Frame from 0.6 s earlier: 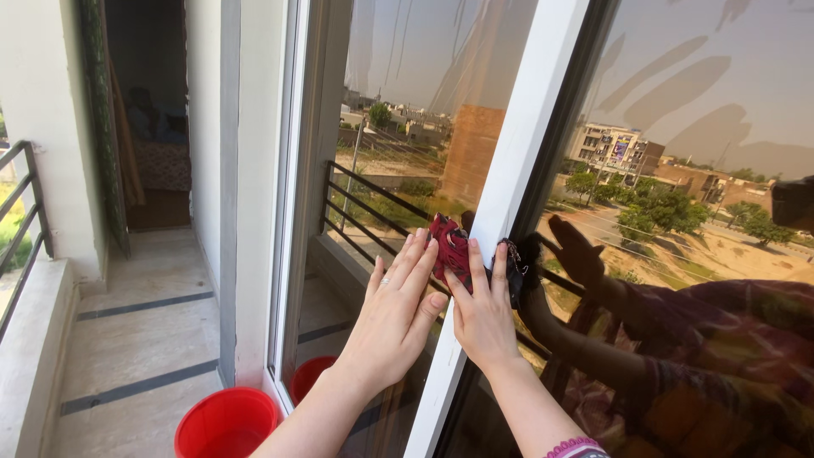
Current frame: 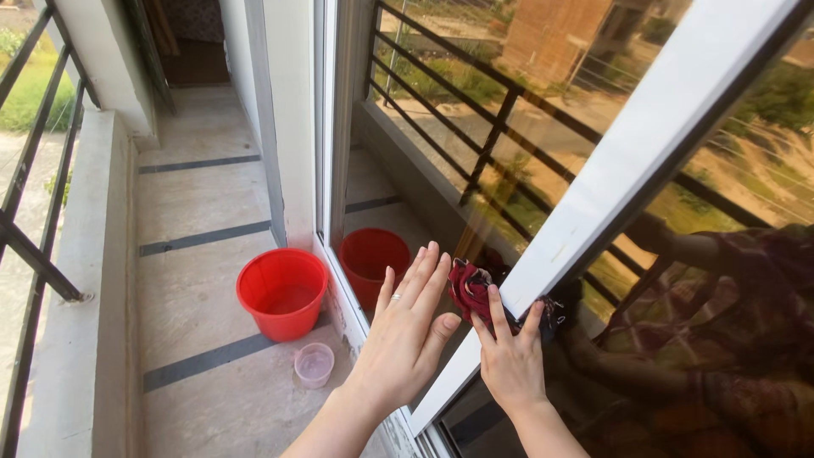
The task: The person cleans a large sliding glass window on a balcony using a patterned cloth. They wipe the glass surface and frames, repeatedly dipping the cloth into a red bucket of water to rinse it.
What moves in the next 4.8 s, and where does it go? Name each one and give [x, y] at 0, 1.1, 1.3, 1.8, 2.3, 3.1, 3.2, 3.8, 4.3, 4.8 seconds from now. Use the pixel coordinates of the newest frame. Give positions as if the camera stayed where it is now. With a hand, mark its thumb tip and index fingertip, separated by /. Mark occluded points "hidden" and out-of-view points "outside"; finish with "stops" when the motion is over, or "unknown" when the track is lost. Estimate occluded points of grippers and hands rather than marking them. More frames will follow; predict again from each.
red and black patterned cloth: [476, 291] [421, 412] [426, 432] [419, 417] [391, 361] [341, 262] [338, 257] [327, 229] [327, 211] [319, 170]
left hand: [459, 313]/[443, 254] [378, 395]/[375, 365] [371, 402]/[367, 372] [355, 385]/[351, 359] [326, 337]/[321, 317] [299, 257]/[288, 246] [296, 250]/[285, 239] [289, 232]/[276, 222] [280, 196]/[272, 189] [268, 155]/[263, 141]
right hand: [487, 338]/[474, 310] [434, 442]/[428, 429] outside/[431, 453] [436, 445]/[431, 421] [405, 378]/[401, 363] [349, 276]/[346, 265] [345, 270]/[343, 259] [333, 240]/[332, 231] [328, 223]/[332, 215] [321, 182]/[326, 174]

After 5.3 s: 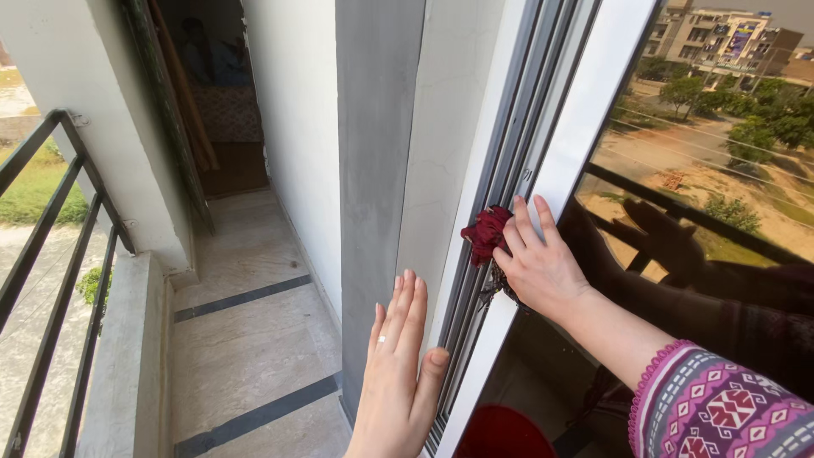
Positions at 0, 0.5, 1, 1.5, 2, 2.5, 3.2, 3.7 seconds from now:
red and black patterned cloth: [490, 237] [510, 191] [574, 278] [502, 237] [539, 233] [690, 333] outside outside
white-framed sliding glass window panel: [674, 242] [685, 206] [714, 239] [697, 218] [743, 262] outside hidden hidden
left hand: [439, 340]/[415, 283] [493, 241]/[487, 226] [553, 252]/[566, 266] [491, 225]/[507, 237] [552, 273]/[563, 284] [699, 406]/[708, 421] outside outside
right hand: [513, 264]/[517, 251] [523, 220]/[536, 202] [553, 234]/[576, 227] [493, 206]/[510, 193] [547, 252]/[564, 244] [703, 368]/[723, 359] outside outside

